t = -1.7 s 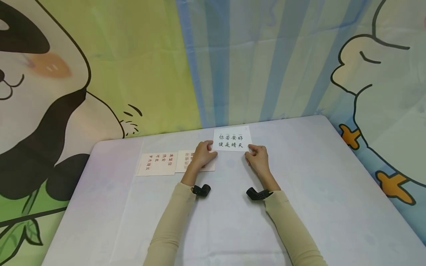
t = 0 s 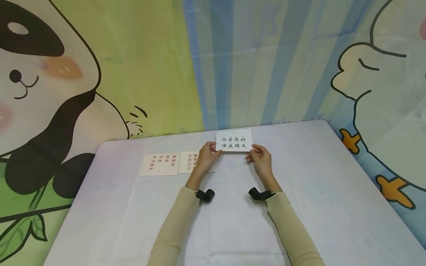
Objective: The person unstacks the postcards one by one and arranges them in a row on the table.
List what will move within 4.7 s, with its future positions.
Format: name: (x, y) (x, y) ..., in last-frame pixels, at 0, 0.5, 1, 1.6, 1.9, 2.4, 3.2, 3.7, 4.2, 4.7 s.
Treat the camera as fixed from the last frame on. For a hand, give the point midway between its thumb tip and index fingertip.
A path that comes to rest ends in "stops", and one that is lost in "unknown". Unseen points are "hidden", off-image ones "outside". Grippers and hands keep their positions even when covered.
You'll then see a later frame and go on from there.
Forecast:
white postcard with large black calligraphy: (234, 141) (234, 142) (234, 145) (236, 150) (237, 153) (239, 159) stops
left hand: (217, 147) (217, 150) (217, 152) (219, 156) (219, 161) (221, 167) (219, 169) (219, 169) (219, 170) (212, 163)
right hand: (250, 148) (249, 149) (250, 154) (254, 160) (256, 163) stops

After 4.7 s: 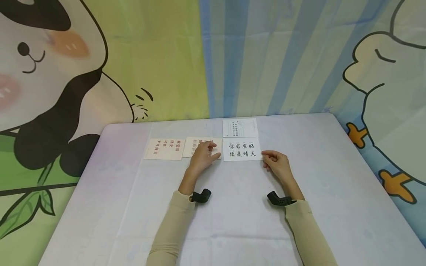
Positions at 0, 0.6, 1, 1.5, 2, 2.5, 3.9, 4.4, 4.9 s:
left hand: (216, 151) (222, 146) (221, 139) (225, 139) (224, 140) (225, 141) (225, 140) (225, 139) (223, 136)
right hand: (262, 156) (262, 154) (262, 150) (258, 143) (258, 142) (258, 141) stops

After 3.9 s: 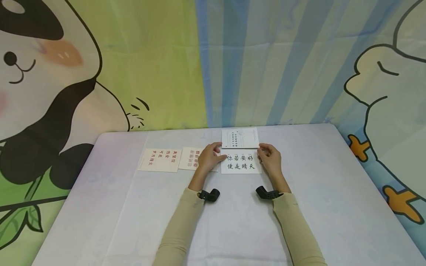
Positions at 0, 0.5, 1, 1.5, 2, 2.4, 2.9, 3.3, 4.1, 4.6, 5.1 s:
white postcard with small vertical text: (240, 138) (240, 139) (239, 139) (239, 139) (241, 140) (243, 143) (248, 146) (255, 149) (267, 152) (276, 156) (277, 157)
left hand: (222, 150) (222, 149) (221, 146) (220, 145) (220, 145) (222, 147) (228, 152) (234, 155) (246, 160) (255, 164) (257, 165)
right hand: (258, 148) (258, 148) (258, 148) (257, 149) (259, 150) (262, 154) (268, 157) (275, 159) (287, 161) (298, 162) (299, 163)

